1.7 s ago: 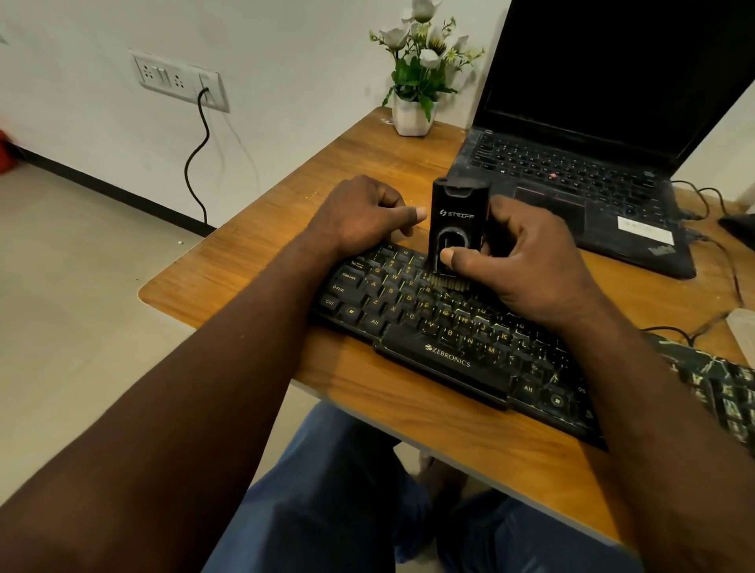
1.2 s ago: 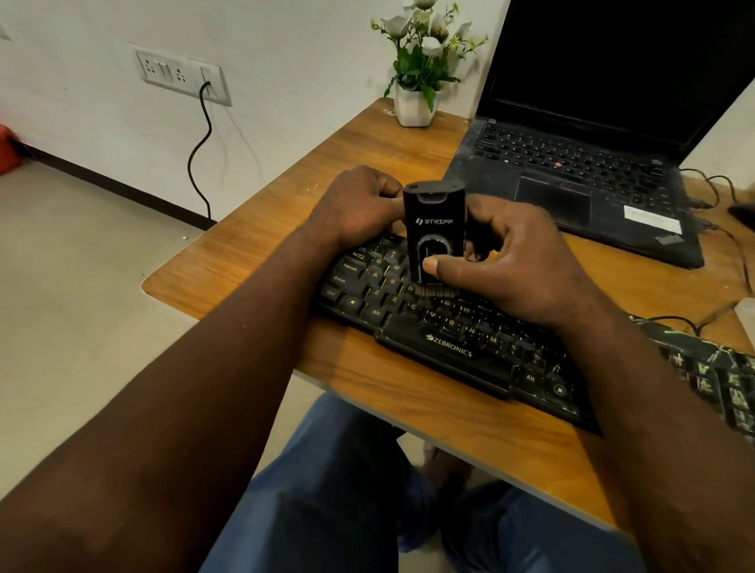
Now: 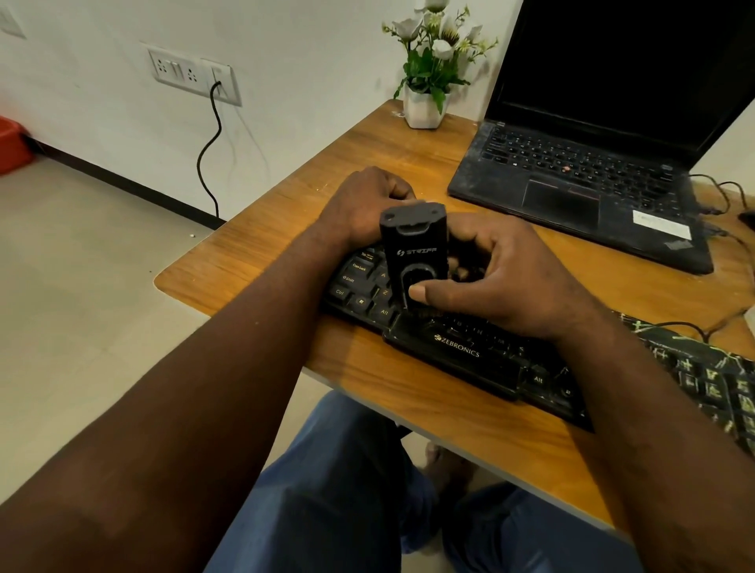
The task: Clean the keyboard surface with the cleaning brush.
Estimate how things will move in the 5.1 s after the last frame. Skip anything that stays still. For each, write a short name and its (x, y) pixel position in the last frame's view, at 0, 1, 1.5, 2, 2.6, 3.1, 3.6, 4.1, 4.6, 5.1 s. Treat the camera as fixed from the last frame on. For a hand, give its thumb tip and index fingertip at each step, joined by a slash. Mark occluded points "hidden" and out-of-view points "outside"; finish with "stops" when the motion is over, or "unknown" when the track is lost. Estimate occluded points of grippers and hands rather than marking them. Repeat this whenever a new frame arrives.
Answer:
black cleaning brush: (416, 260) (419, 257) (415, 270) (388, 268) (395, 261) (383, 282) (416, 246) (386, 278) (396, 260) (432, 235)
left hand: (424, 210)/(404, 226) (423, 214)/(405, 225) (417, 206)/(399, 223) (419, 201)/(397, 215) (417, 199)/(388, 217) (423, 192)/(395, 218) (404, 199)/(382, 206) (419, 196)/(390, 218) (413, 201)/(391, 218) (406, 186)/(395, 212)
right hand: (419, 288)/(414, 243) (414, 294)/(409, 242) (424, 299)/(427, 279) (390, 294)/(393, 265) (393, 286)/(403, 263) (389, 305)/(387, 277) (414, 267)/(417, 242) (390, 297)/(390, 269) (393, 285)/(402, 264) (430, 259)/(430, 228)

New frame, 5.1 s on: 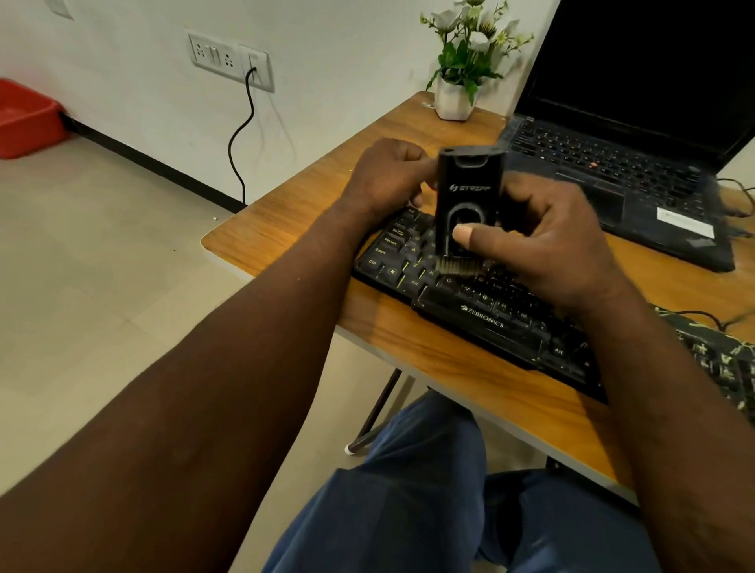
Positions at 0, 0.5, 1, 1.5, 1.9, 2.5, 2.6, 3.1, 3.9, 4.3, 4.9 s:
black cleaning brush: (467, 208) (467, 223) (466, 242) (476, 242) (467, 241) (444, 247) (445, 237) (458, 241) (589, 311) (560, 275) (495, 260)
left hand: (439, 168)/(427, 192) (433, 238)/(427, 238) (431, 238)/(433, 208) (438, 237)/(435, 212) (435, 237)/(432, 215) (417, 228)/(430, 222) (415, 229)/(431, 229) (417, 230)/(435, 219) (424, 226)/(430, 216) stops
right hand: (465, 229)/(464, 203) (462, 243)/(463, 208) (472, 264)/(468, 244) (482, 265)/(472, 235) (472, 265)/(465, 237) (448, 273)/(444, 246) (446, 263)/(444, 233) (461, 269)/(455, 239) (595, 338)/(573, 282) (558, 308)/(546, 243) (486, 287)/(482, 239)

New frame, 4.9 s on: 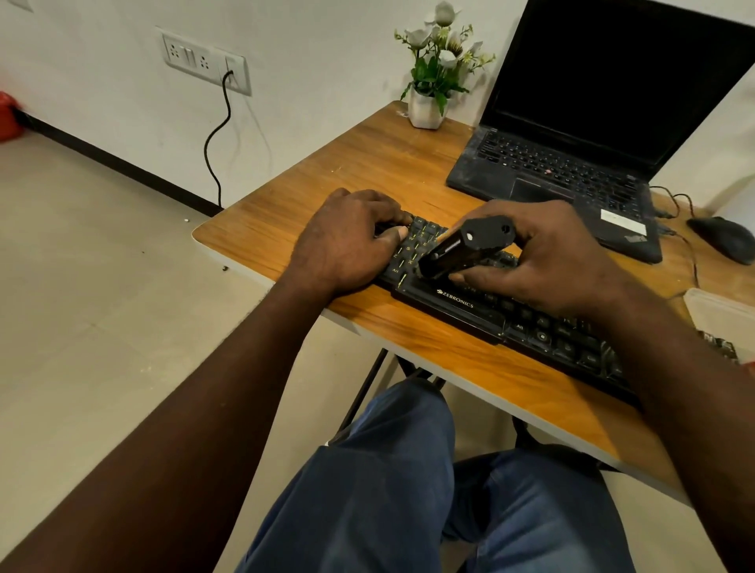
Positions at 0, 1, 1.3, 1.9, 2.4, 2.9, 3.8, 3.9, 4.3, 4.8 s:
black cleaning brush: (465, 248) (444, 228) (443, 230) (482, 260) (548, 293) (551, 291) (547, 279) (544, 295) (574, 278) (573, 287)
left hand: (402, 224)/(409, 213) (399, 224)/(408, 216) (398, 224)/(409, 214) (402, 223)/(408, 211) (402, 223)/(408, 211) (454, 265)/(442, 237) (451, 261)/(440, 235) (451, 261)/(440, 235) (452, 261)/(441, 235) (546, 352)/(524, 295)
right hand: (458, 271)/(453, 231) (447, 255)/(425, 219) (446, 257)/(422, 220) (488, 289)/(459, 248) (554, 321)/(518, 274) (555, 323)/(527, 276) (543, 316)/(534, 249) (549, 326)/(531, 262) (563, 310)/(564, 247) (557, 313)/(573, 265)

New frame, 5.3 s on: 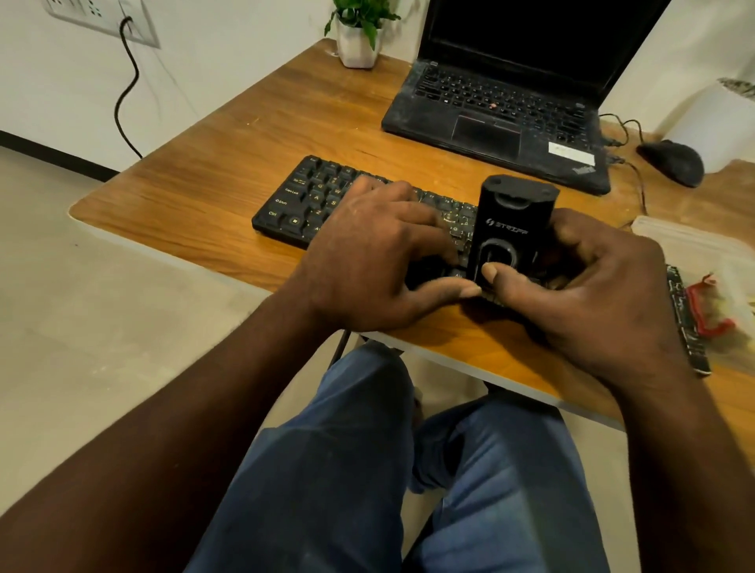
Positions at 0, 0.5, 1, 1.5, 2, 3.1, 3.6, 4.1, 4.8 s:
black cleaning brush: (508, 235) (618, 284) (518, 260) (620, 304) (496, 267) (642, 320) (668, 340) outside (714, 368)
left hand: (475, 283)/(450, 259) (454, 265)/(449, 250) (451, 255)/(446, 246) (449, 252)/(444, 246) (447, 255)/(443, 246) (557, 324)/(547, 286) (550, 329)/(550, 282) (545, 328)/(549, 281) (544, 330)/(551, 281)
right hand: (489, 265)/(509, 218) (578, 291)/(614, 265) (480, 270)/(516, 259) (575, 306)/(623, 288) (457, 285)/(496, 273) (587, 331)/(637, 322) (609, 336)/(676, 337) (703, 362)/(751, 373) (657, 352)/(718, 373)

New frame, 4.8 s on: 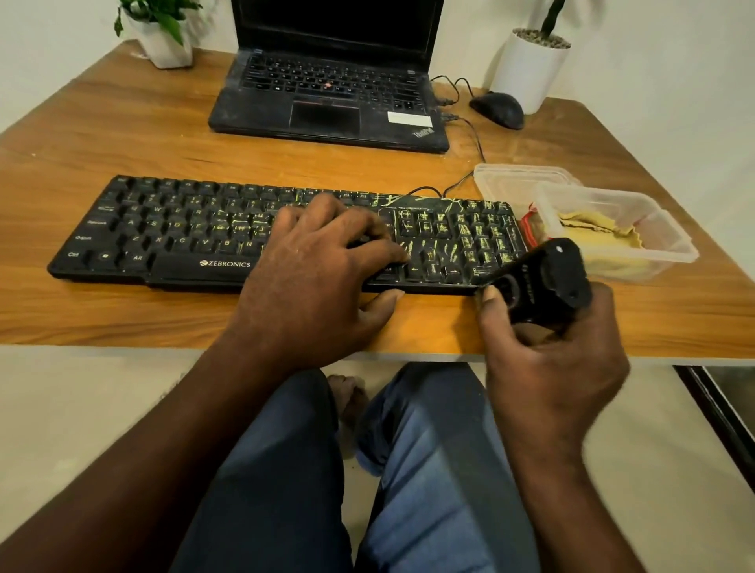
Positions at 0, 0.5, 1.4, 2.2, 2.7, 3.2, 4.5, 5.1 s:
black cleaning brush: (533, 286) (601, 291) (563, 285) (480, 292) (541, 290) (598, 286) (541, 264) (533, 228)
black Zebronics keyboard: (300, 239) (300, 239) (300, 239) (300, 239) (300, 239) (300, 239) (227, 234) (231, 230)
left hand: (401, 295)/(400, 246) (400, 293)/(398, 245) (400, 293)/(398, 247) (401, 292)/(398, 245) (402, 291)/(398, 246) (402, 291)/(398, 248) (363, 213)/(317, 252) (369, 229)/(323, 249)
right hand: (492, 285)/(537, 289) (560, 281)/(609, 279) (522, 282)/(571, 275) (440, 297)/(483, 284) (496, 289)/(542, 275) (554, 281)/(608, 256) (529, 293)/(541, 244) (505, 251)/(532, 213)

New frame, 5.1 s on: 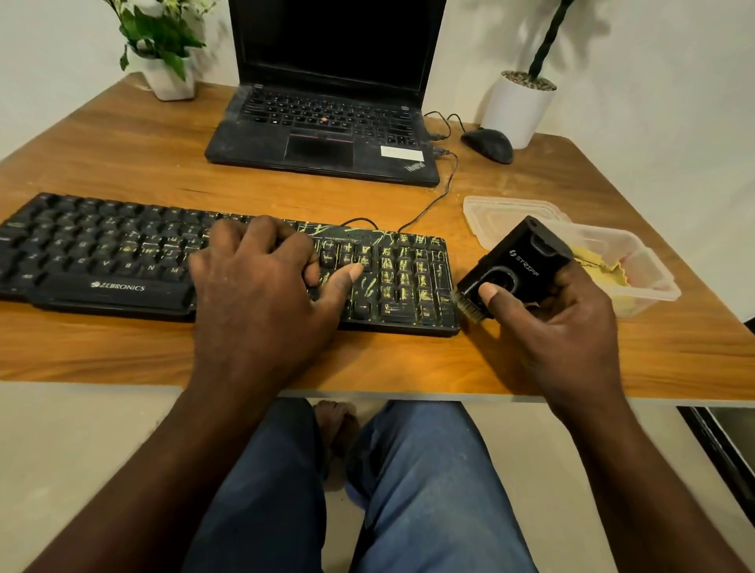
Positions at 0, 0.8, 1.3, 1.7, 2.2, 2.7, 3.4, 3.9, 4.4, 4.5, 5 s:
black cleaning brush: (516, 267) (500, 256) (518, 255) (510, 256) (502, 254) (514, 244) (505, 230) (498, 213) (485, 202) (472, 199) (305, 168)
left hand: (354, 265)/(308, 284) (356, 272)/(311, 283) (370, 278)/(322, 285) (371, 284)/(322, 285) (437, 216)/(413, 202) (445, 214)/(426, 215) (440, 221)/(420, 222) (434, 227)/(417, 222) (284, 292)/(267, 256) (271, 296)/(254, 258) (215, 285)/(190, 283)
right hand: (488, 288)/(515, 252) (475, 268)/(510, 231) (490, 266)/(530, 231) (480, 267)/(520, 233) (478, 267)/(513, 236) (486, 256)/(526, 227) (478, 235)/(512, 212) (472, 217)/(507, 194) (459, 212)/(492, 184) (448, 213)/(484, 180) (298, 200)/(303, 136)

